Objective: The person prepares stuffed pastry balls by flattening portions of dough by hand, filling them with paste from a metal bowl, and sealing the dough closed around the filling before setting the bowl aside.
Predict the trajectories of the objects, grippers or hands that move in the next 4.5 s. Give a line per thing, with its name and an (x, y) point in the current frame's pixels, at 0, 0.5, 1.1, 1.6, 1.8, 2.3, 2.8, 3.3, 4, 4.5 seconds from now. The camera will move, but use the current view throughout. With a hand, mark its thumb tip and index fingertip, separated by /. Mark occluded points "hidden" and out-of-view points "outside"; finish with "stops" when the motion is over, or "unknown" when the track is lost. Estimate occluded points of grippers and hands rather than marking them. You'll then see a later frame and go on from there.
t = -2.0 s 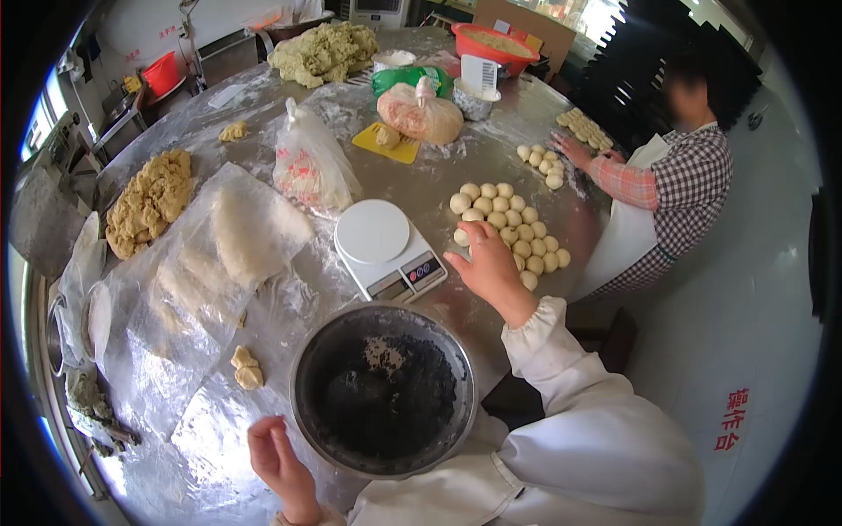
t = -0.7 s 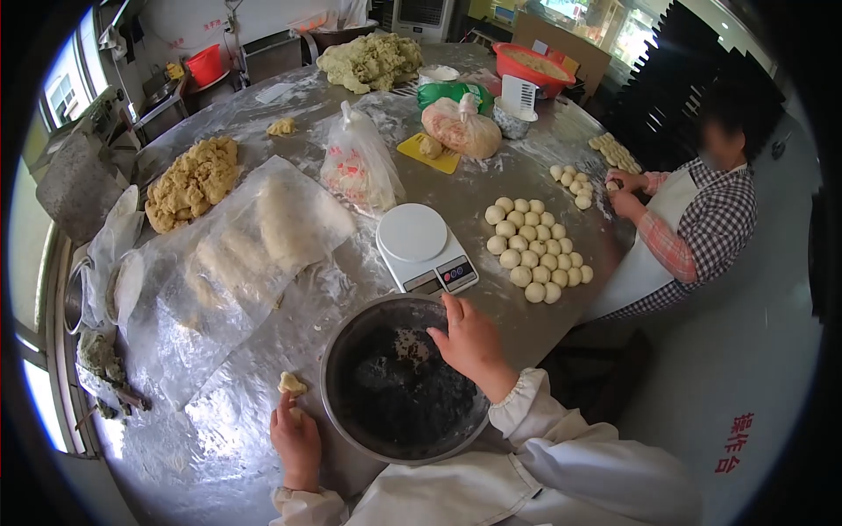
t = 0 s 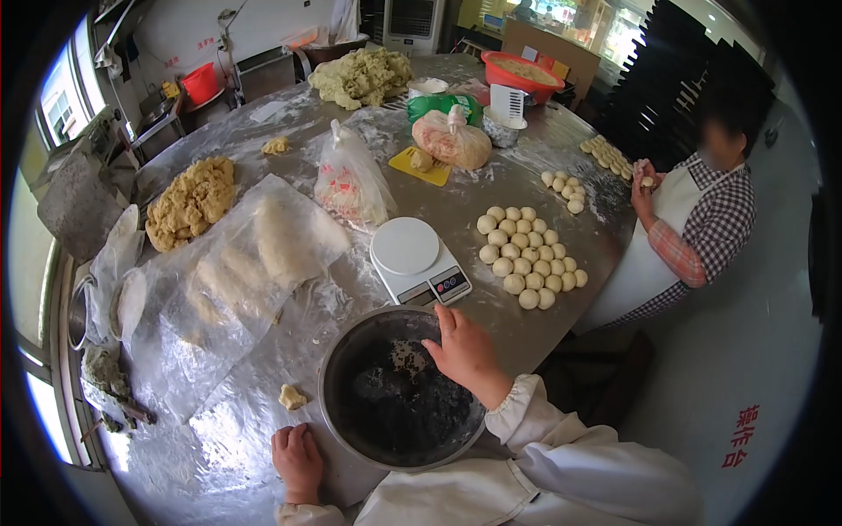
pale dough piece for a stuffed ball: hidden hidden hidden (306, 462) (294, 462) (343, 425) (350, 428) (355, 420) (375, 406) (370, 400)
left hand: (307, 438)/(304, 428) (316, 440)/(287, 416) (325, 438)/(283, 415) (299, 455)/(295, 453) (281, 451)/(285, 447) (333, 413)/(342, 406) (344, 413)/(356, 408) (345, 408)/(356, 400) (356, 387)/(375, 382) (360, 391)/(375, 381)
right hand: (428, 342)/(442, 306) (428, 342)/(440, 305) (428, 342)/(440, 306) (411, 358)/(406, 331) (391, 367)/(384, 344) (375, 399)/(369, 373) (377, 400)/(378, 392) (375, 394)/(374, 375) (374, 406)/(366, 383) (379, 402)/(377, 390)

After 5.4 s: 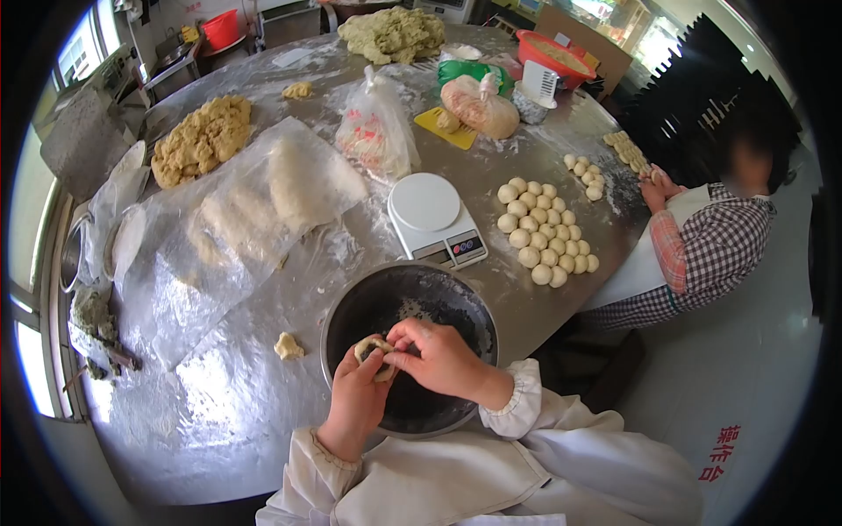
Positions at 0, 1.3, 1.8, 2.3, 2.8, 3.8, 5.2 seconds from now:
pale dough piece for a stuffed ball: (375, 356) (389, 353) (389, 362) (397, 355) (406, 347) hidden (373, 381)
left hand: (375, 348)/(378, 335) (380, 340)/(401, 326) (358, 342)/(391, 334) (387, 357)/(406, 338) (394, 353)/(410, 325) (375, 375)/(405, 321) (341, 357)/(373, 339)
right hand: (389, 356)/(394, 338) (397, 322)/(385, 318) (404, 357)/(401, 320) (384, 383)/(380, 351) (421, 312)/(397, 306) (391, 347)/(390, 302) (387, 368)/(363, 367)

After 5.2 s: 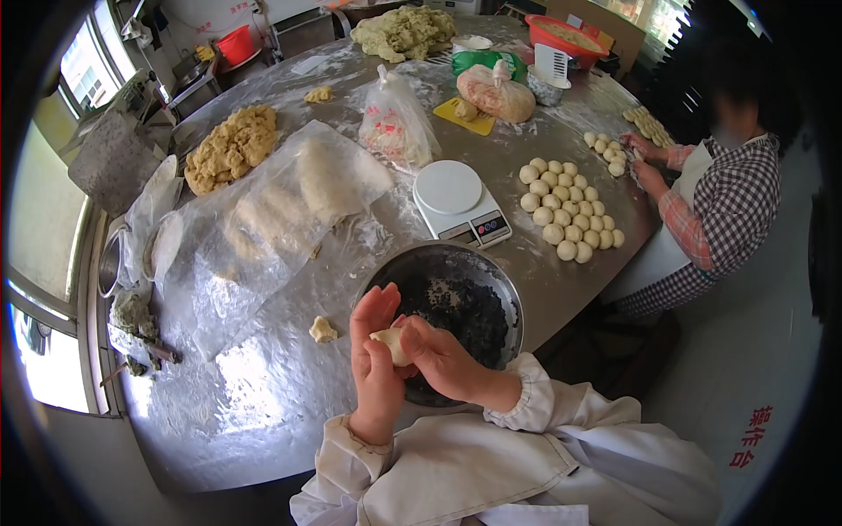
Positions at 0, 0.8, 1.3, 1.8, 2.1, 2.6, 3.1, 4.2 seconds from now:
pale dough piece for a stuffed ball: (393, 346) (400, 354) (389, 349) (400, 350) (396, 341) (399, 338) (382, 316) (524, 177)
left hand: (361, 321)/(392, 306) (381, 333)/(415, 318) (383, 334)/(400, 300) (373, 321)/(413, 322) (383, 318)/(392, 292) (380, 307)/(407, 306) (393, 303)/(404, 302) (317, 334)/(317, 316)
right hand: (406, 333)/(387, 337) (410, 330)/(381, 342) (406, 335)/(394, 352) (401, 331)/(376, 334) (405, 324)/(394, 346) (397, 318)/(380, 324) (409, 299)/(385, 311) (519, 185)/(526, 170)

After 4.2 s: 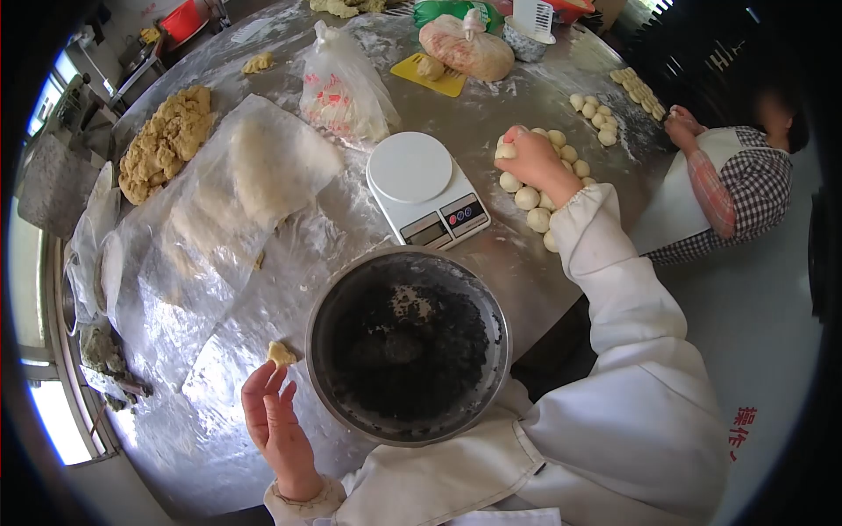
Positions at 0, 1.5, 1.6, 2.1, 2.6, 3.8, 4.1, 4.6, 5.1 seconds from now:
pale dough piece for a stuffed ball: (280, 354) hidden hidden hidden (326, 422) (392, 383) (380, 374) (369, 374) (391, 379)
left hand: (265, 395)/(262, 367) (311, 394)/(308, 396) (308, 390)/(308, 394) (337, 384)/(291, 358) (336, 422)/(309, 403) (385, 378)/(396, 357) (370, 365)/(378, 346) (360, 367)/(362, 352) (372, 373)/(382, 359)
right hand: (499, 160)/(508, 141) (430, 359)/(435, 350) (428, 358)/(433, 349) (424, 357)/(428, 347) (428, 347)/(430, 337) (445, 412)/(432, 391) (450, 415)/(439, 399) (464, 381)/(456, 373) (421, 356)/(412, 336)

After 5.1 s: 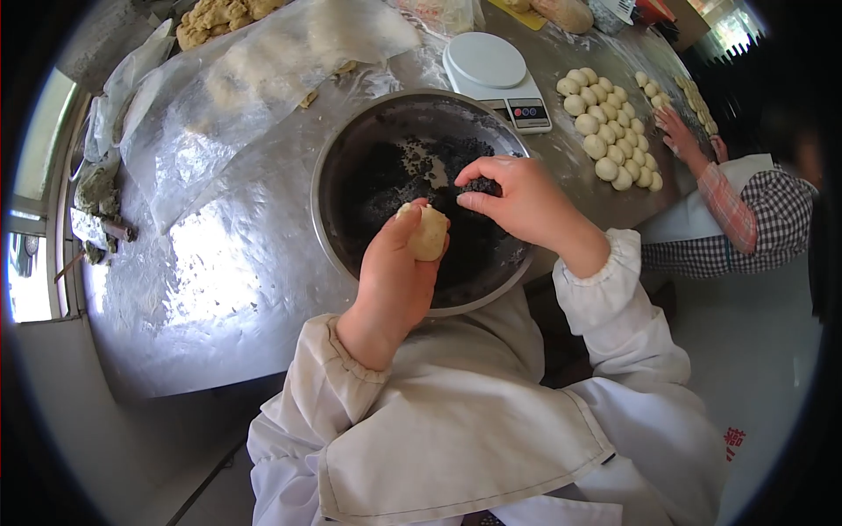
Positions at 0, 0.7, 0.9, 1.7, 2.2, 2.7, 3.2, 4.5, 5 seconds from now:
pale dough piece for a stuffed ball: (425, 231) (394, 221) (395, 218) (402, 217) (403, 203) (450, 206) (476, 193) hidden hidden
left hand: (411, 210)/(424, 203) (398, 197)/(420, 191) (403, 200)/(419, 187) (407, 207)/(408, 189) (389, 194)/(411, 178) (444, 213)/(464, 189) (440, 198)/(454, 161) (479, 295)/(486, 217) (456, 256)/(458, 229)
right hand: (470, 207)/(465, 183) (424, 221)/(415, 190) (426, 222)/(420, 189) (428, 221)/(429, 209) (450, 212)/(455, 163) (456, 234)/(436, 192) (493, 157)/(458, 144) (410, 190)/(435, 139) (435, 253)/(445, 226)

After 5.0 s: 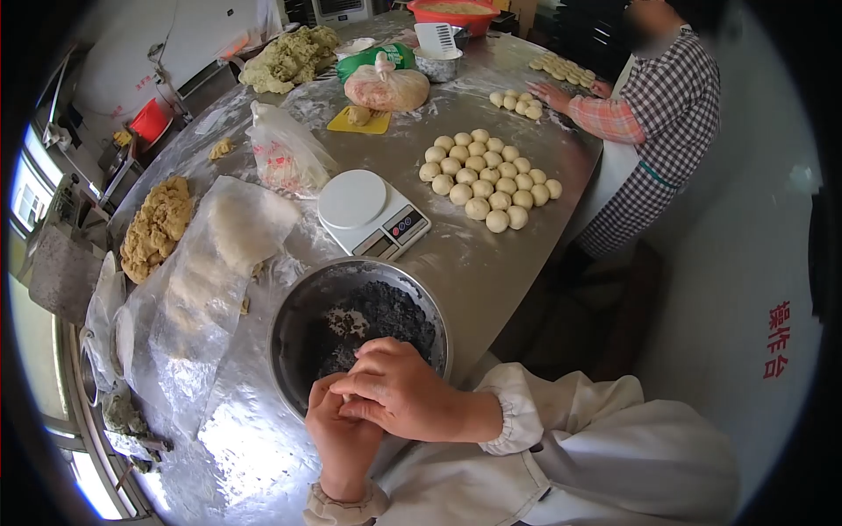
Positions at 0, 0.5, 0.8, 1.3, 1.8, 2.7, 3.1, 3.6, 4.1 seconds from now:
pale dough piece for a stuffed ball: hidden (336, 420) (308, 440) (338, 382) (427, 319) (514, 233) stops
left hand: (375, 395)/(363, 379) (332, 394)/(338, 379) (241, 406)/(284, 436) (260, 387)/(310, 368) (286, 397)/(326, 333) (335, 367)/(343, 360) (311, 377)/(326, 352) (294, 366)/(358, 310) (342, 376)/(384, 316)
right hand: (347, 407)/(341, 390) (426, 296)/(426, 288) (463, 275)/(447, 272) (341, 392)/(337, 368) (428, 311)/(422, 304) (505, 244)/(519, 220) (405, 256)/(417, 243) (190, 478)/(189, 461) (201, 488)/(200, 472)

